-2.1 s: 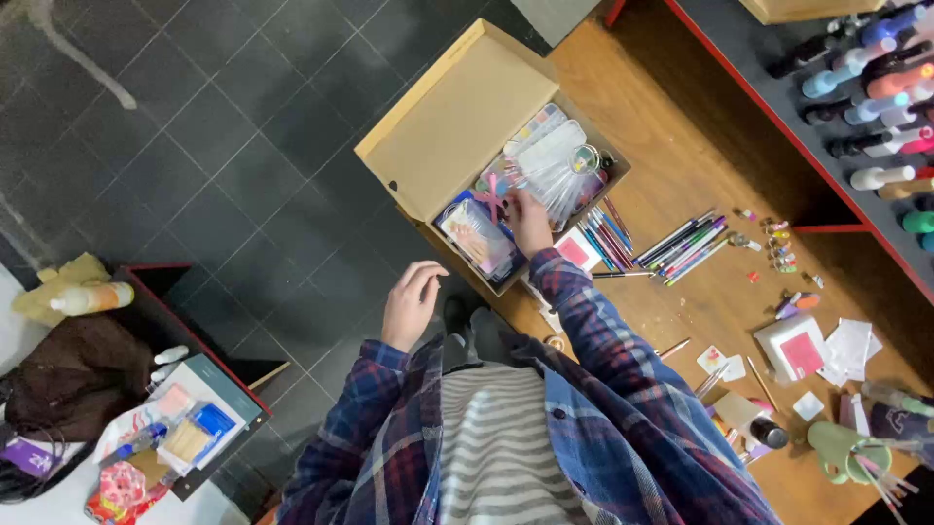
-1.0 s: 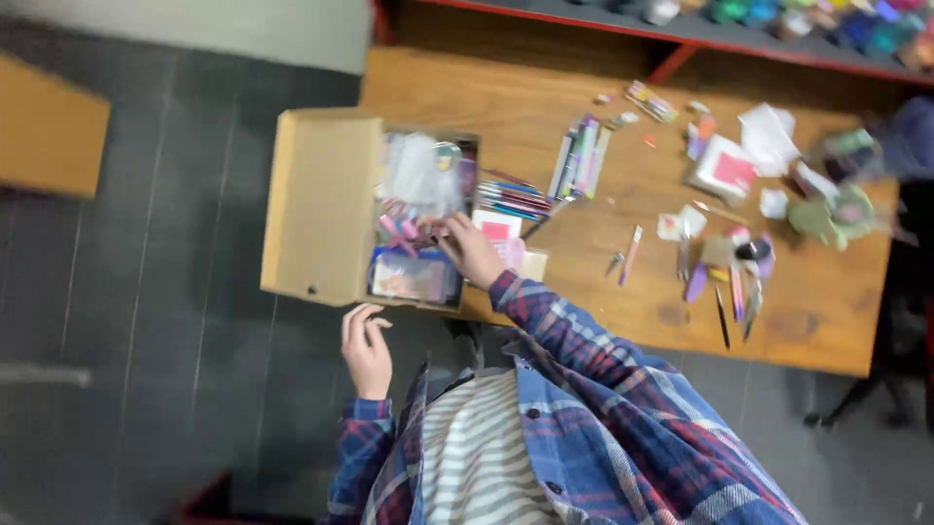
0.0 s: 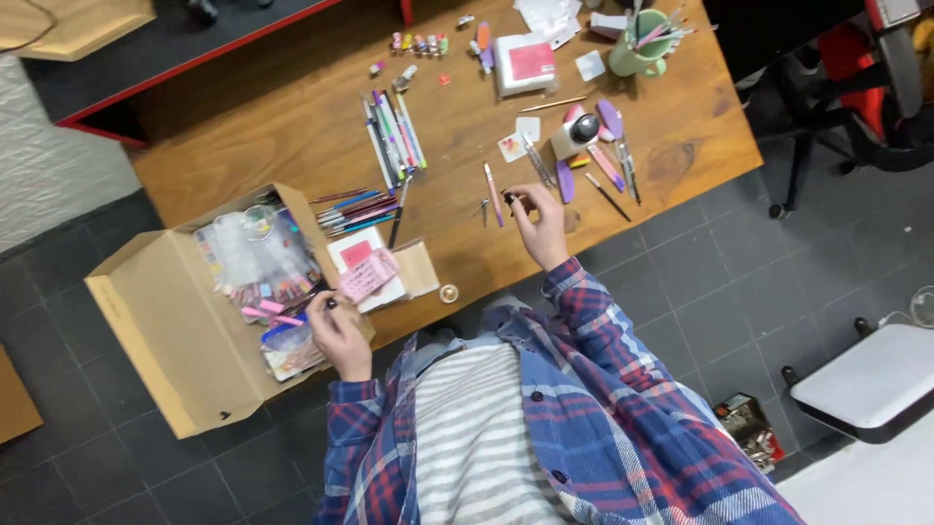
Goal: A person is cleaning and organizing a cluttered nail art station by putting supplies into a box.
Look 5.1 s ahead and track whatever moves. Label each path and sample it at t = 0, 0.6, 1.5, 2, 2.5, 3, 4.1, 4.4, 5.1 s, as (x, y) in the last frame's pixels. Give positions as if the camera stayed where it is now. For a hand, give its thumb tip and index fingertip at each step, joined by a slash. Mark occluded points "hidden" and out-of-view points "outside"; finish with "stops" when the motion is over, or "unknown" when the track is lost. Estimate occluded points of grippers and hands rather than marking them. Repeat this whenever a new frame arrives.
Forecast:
green mug with brushes: (639, 47) (639, 47) (634, 58) (593, 79) (488, 109) (474, 112) (467, 122) stops
stack of grey nail files: (607, 23) (607, 23) (607, 23) (607, 23) (607, 23) (624, 47) (588, 92) (529, 162) (341, 319)
left hand: (340, 306)/(340, 295) (417, 226)/(432, 230) (518, 148)/(518, 128) (594, 85)/(577, 53) (486, 116)/(462, 96) (499, 128)/(461, 107) (561, 166)/(542, 135) (554, 182)/(534, 152) (358, 325)/(344, 304)
right hand: (513, 199)/(509, 194) (639, 105)/(641, 95) (646, 91)/(648, 87) (632, 99)/(628, 87) (633, 53)/(644, 23) (621, 69)/(632, 33) (603, 114)/(601, 92) (546, 188)/(539, 158) (367, 340)/(354, 314)

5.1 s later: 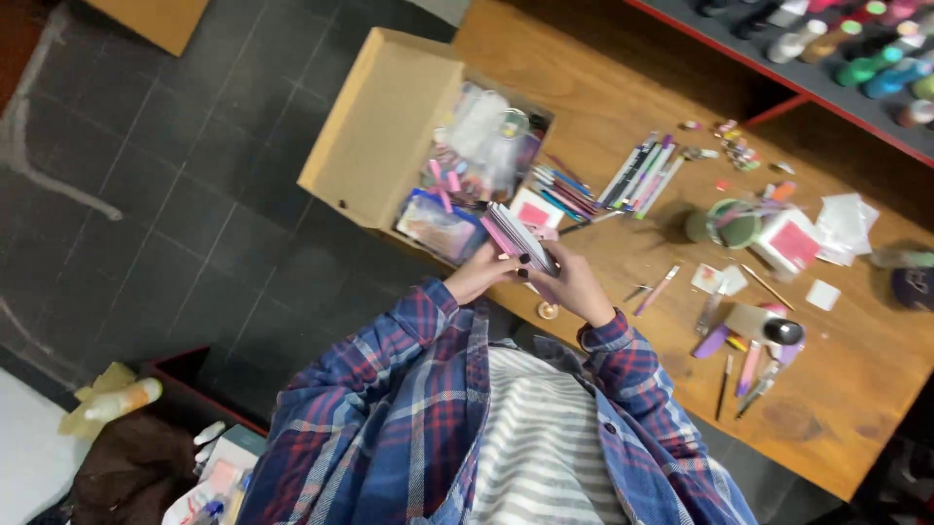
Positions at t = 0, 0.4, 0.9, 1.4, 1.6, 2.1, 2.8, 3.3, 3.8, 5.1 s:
striped cardboard shoebox of nail supplies: (430, 153) (430, 153) (430, 153) (430, 153) (430, 153) (450, 157) (441, 148) (471, 164) (474, 167) (447, 142)
stack of grey nail files: (520, 239) (459, 177) (443, 190) (437, 193) (444, 195) (449, 196) (449, 196) hidden hidden hidden
left hand: (531, 257)/(528, 232) (415, 207)/(410, 190) (406, 195)/(416, 161) (394, 193)/(411, 175) (347, 178)/(349, 152) (320, 178)/(295, 162) (318, 192)/(283, 166) (448, 272)/(459, 236) (416, 204)/(396, 167) (448, 205)/(443, 158)
right hand: (522, 273)/(531, 247) (463, 208)/(473, 183) (460, 213)/(464, 189) (467, 219)/(463, 191) (475, 219)/(470, 190) (488, 206)/(493, 176) (517, 197)/(529, 163) (532, 206)/(525, 191) (483, 247)/(507, 226) (475, 233)/(490, 220)

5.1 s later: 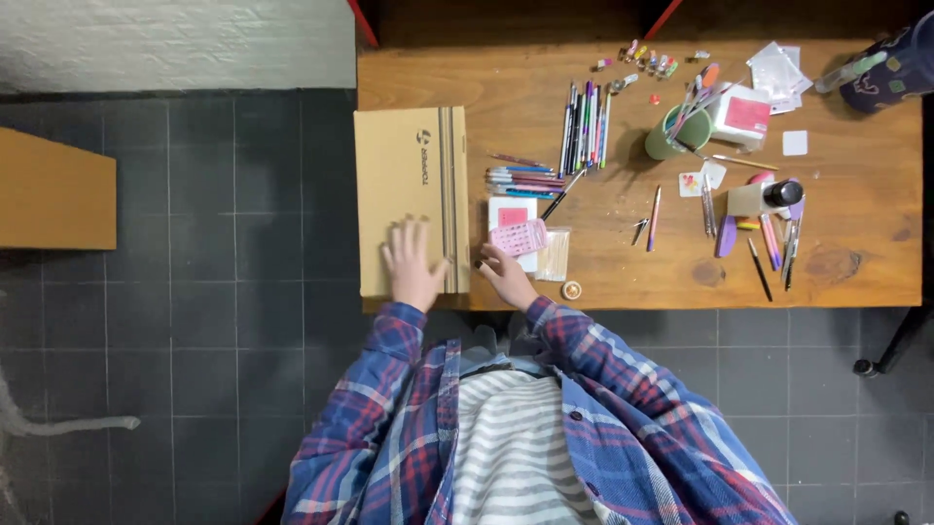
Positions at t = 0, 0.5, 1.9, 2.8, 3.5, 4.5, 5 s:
left hand: (442, 254)/(416, 216) (507, 255)/(505, 230) outside outside outside outside outside
right hand: (477, 263)/(482, 244) (578, 254)/(579, 240) outside outside outside outside outside

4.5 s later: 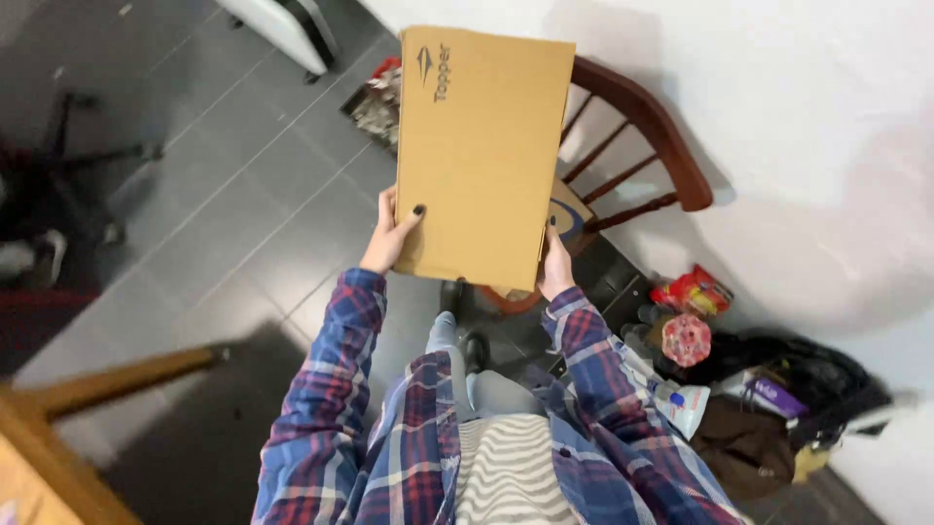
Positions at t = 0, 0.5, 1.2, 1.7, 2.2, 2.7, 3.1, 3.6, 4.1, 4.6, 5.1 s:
large plain Topper shoebox: (479, 157) (208, 320) outside outside outside outside outside outside outside outside outside
left hand: (425, 209)/(409, 186) (177, 424)/(149, 402) outside outside outside outside outside outside outside outside outside
right hand: (542, 221)/(529, 216) (323, 334)/(313, 309) outside outside outside outside outside outside outside outside outside

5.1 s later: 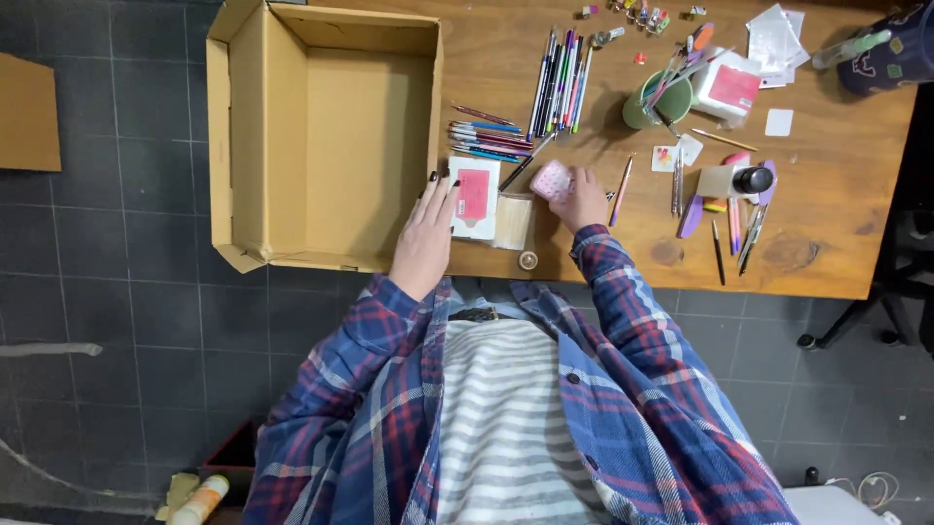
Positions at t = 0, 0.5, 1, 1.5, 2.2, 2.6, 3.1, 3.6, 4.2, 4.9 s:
white wipes pack with pink label: (473, 197) (473, 197) (469, 199) (491, 181) (356, 112) (394, 102) (399, 104) (396, 111) stops
translucent bottle with black cap: (733, 181) (733, 181) (733, 181) (733, 181) (733, 181) (733, 181) (733, 181) (733, 181) (748, 182) (761, 171)
left hand: (444, 229)/(457, 187) (438, 236)/(447, 194) (435, 238)/(443, 198) (434, 241)/(435, 190) (359, 111)/(321, 99) (391, 100)/(360, 80) (419, 164)/(385, 74) (412, 147)/(430, 114) (492, 208)/(497, 189) (571, 218)/(587, 198)
right hand: (552, 202)/(569, 169) (518, 192)/(525, 150) (480, 215)/(485, 162) (500, 179)/(505, 134) (435, 141)/(440, 96) (456, 129)/(446, 105) (453, 136)/(442, 110) (544, 157)/(519, 142) (729, 189)/(795, 181) (756, 186)/(827, 142)

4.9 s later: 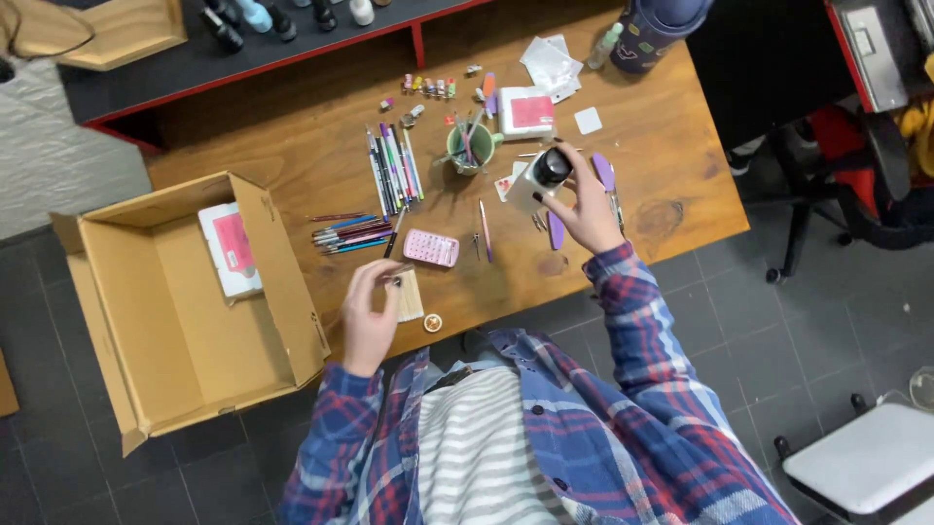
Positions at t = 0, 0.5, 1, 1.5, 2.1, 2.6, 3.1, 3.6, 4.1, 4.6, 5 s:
translucent bottle with black cap: (540, 178) (413, 254) (247, 297) (135, 246) (166, 231) stops
white wipes pack with pink label: (527, 112) (527, 112) (527, 112) (527, 112) (527, 112) (527, 112) (527, 112) (527, 112) (526, 122) (557, 207) (509, 205)
left hand: (390, 284)/(391, 263) (414, 298)/(375, 234) (283, 333)/(204, 288) (177, 363)/(130, 337) (173, 357)/(141, 329) (200, 350)/(180, 326) (333, 305)/(322, 287) (396, 276)/(379, 257) (425, 257)/(408, 237) (551, 225)/(518, 159) (506, 212)/(484, 184)
right hand: (538, 192)/(566, 138) (424, 275)/(402, 218) (258, 327)/(201, 263) (146, 266)/(98, 223) (176, 243)/(146, 207) (240, 267)/(229, 234) (501, 220)/(507, 208) (522, 126)/(554, 126) (517, 139)/(541, 136) (572, 218)/(571, 183) (573, 125)/(571, 117)

